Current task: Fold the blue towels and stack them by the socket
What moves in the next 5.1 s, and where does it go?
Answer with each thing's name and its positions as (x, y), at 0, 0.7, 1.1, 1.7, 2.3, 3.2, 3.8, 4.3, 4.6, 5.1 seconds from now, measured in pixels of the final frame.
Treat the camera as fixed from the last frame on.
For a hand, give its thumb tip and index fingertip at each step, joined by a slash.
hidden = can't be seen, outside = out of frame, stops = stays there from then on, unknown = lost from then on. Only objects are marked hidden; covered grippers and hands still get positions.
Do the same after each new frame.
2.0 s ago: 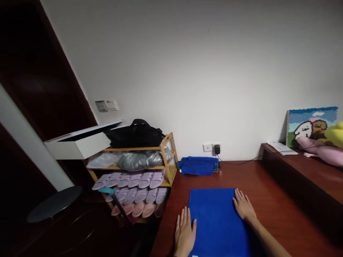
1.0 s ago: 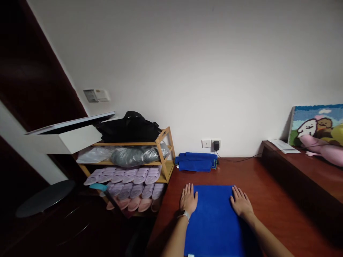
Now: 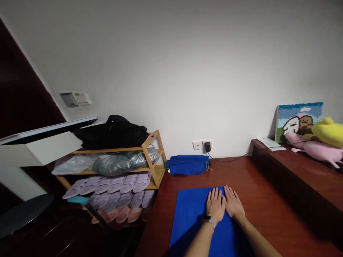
left hand: (222, 198)/(221, 188) (189, 198)/(185, 189) (189, 197)/(186, 188) (215, 197)/(213, 188) (183, 199)/(182, 190) (189, 195)/(188, 186) (207, 198)/(203, 189) (183, 202)/(179, 192) (182, 202)/(179, 193) (183, 198)/(179, 190)

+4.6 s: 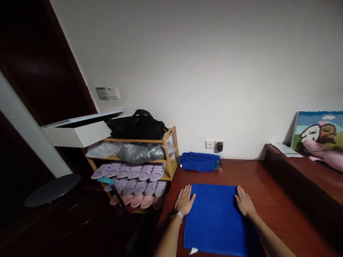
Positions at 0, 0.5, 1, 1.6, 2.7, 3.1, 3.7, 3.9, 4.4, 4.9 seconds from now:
left hand: (195, 194)/(191, 185) (195, 190)/(192, 183) (232, 204)/(228, 193) (201, 203)/(195, 192) (235, 212)/(230, 198) (204, 211)/(198, 198) (203, 211)/(197, 198) (213, 210)/(207, 197) (217, 223)/(212, 208) (198, 225)/(193, 210)
right hand: (236, 196)/(238, 188) (236, 199)/(237, 190) (236, 199)/(237, 190) (237, 202)/(238, 193) (238, 207)/(237, 197) (238, 207)/(239, 197) (242, 222)/(242, 209) (242, 221)/(243, 209) (242, 222)/(242, 209) (245, 231)/(245, 216)

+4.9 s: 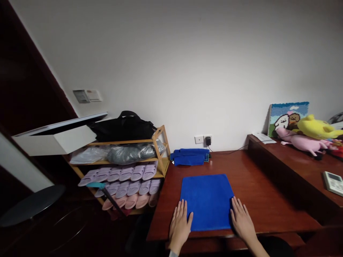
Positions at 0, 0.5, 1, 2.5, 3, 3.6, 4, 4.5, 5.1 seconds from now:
left hand: (190, 212)/(186, 200) (190, 211)/(188, 200) (229, 216)/(225, 201) (233, 222)/(231, 205) (192, 230)/(188, 215) (189, 231)/(187, 217) (214, 209)/(212, 196) (199, 199)/(194, 189) (191, 200)/(187, 190)
right hand: (231, 209)/(231, 198) (230, 215)/(231, 203) (231, 216)/(230, 204) (234, 222)/(231, 209) (233, 222)/(233, 208) (229, 200)/(229, 191) (227, 201)/(228, 191) (226, 199)/(227, 190) (222, 181)/(222, 175)

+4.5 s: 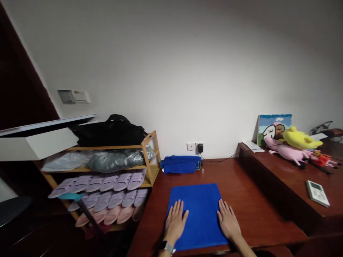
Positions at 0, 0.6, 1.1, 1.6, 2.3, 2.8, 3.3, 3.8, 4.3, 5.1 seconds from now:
left hand: (189, 212)/(185, 201) (180, 214)/(176, 203) (192, 203)/(189, 192) (212, 195)/(210, 188) (197, 190)/(194, 184) (189, 189)/(187, 183) (208, 194)/(206, 187) (178, 196)/(176, 188) (211, 197)/(208, 189) (178, 198)/(175, 190)
right hand: (218, 212)/(219, 202) (214, 192)/(215, 185) (213, 192)/(215, 185) stops

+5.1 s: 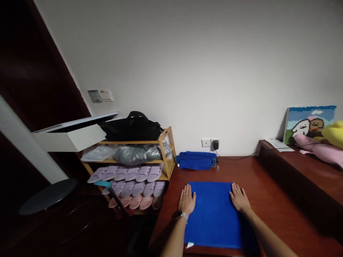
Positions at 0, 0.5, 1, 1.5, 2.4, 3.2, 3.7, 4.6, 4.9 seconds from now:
left hand: (194, 192)/(190, 185) (193, 191)/(190, 184) (217, 199)/(213, 189) (193, 205)/(188, 195) (216, 206)/(212, 195) (195, 215)/(190, 202) (211, 212)/(206, 200) (195, 223)/(189, 208) (198, 218)/(193, 205)
right hand: (231, 193)/(232, 185) (231, 196)/(232, 188) (231, 196)/(232, 188) (231, 200)/(233, 191) (234, 209)/(236, 198) (236, 218)/(237, 206) (237, 219)/(238, 207) (238, 227)/(239, 214) (238, 228)/(238, 215)

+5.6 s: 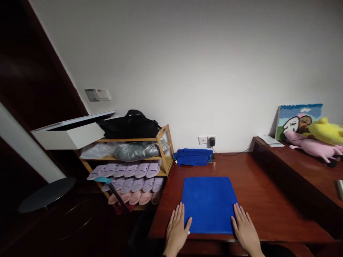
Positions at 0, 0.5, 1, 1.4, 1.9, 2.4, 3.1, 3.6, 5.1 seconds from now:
left hand: (190, 217)/(184, 203) (188, 217)/(183, 202) (221, 220)/(217, 203) (189, 225)/(185, 210) (188, 225)/(186, 209) (221, 211)/(219, 197) (197, 203)/(193, 192) (204, 200)/(201, 190) (200, 193)/(196, 184)
right hand: (232, 219)/(232, 207) (234, 225)/(233, 212) (233, 225)/(233, 212) (235, 227)/(232, 213) (233, 218)/(232, 207) (230, 213)/(231, 202) (229, 208)/(231, 198) (228, 201)/(229, 192) (225, 191)/(226, 183)

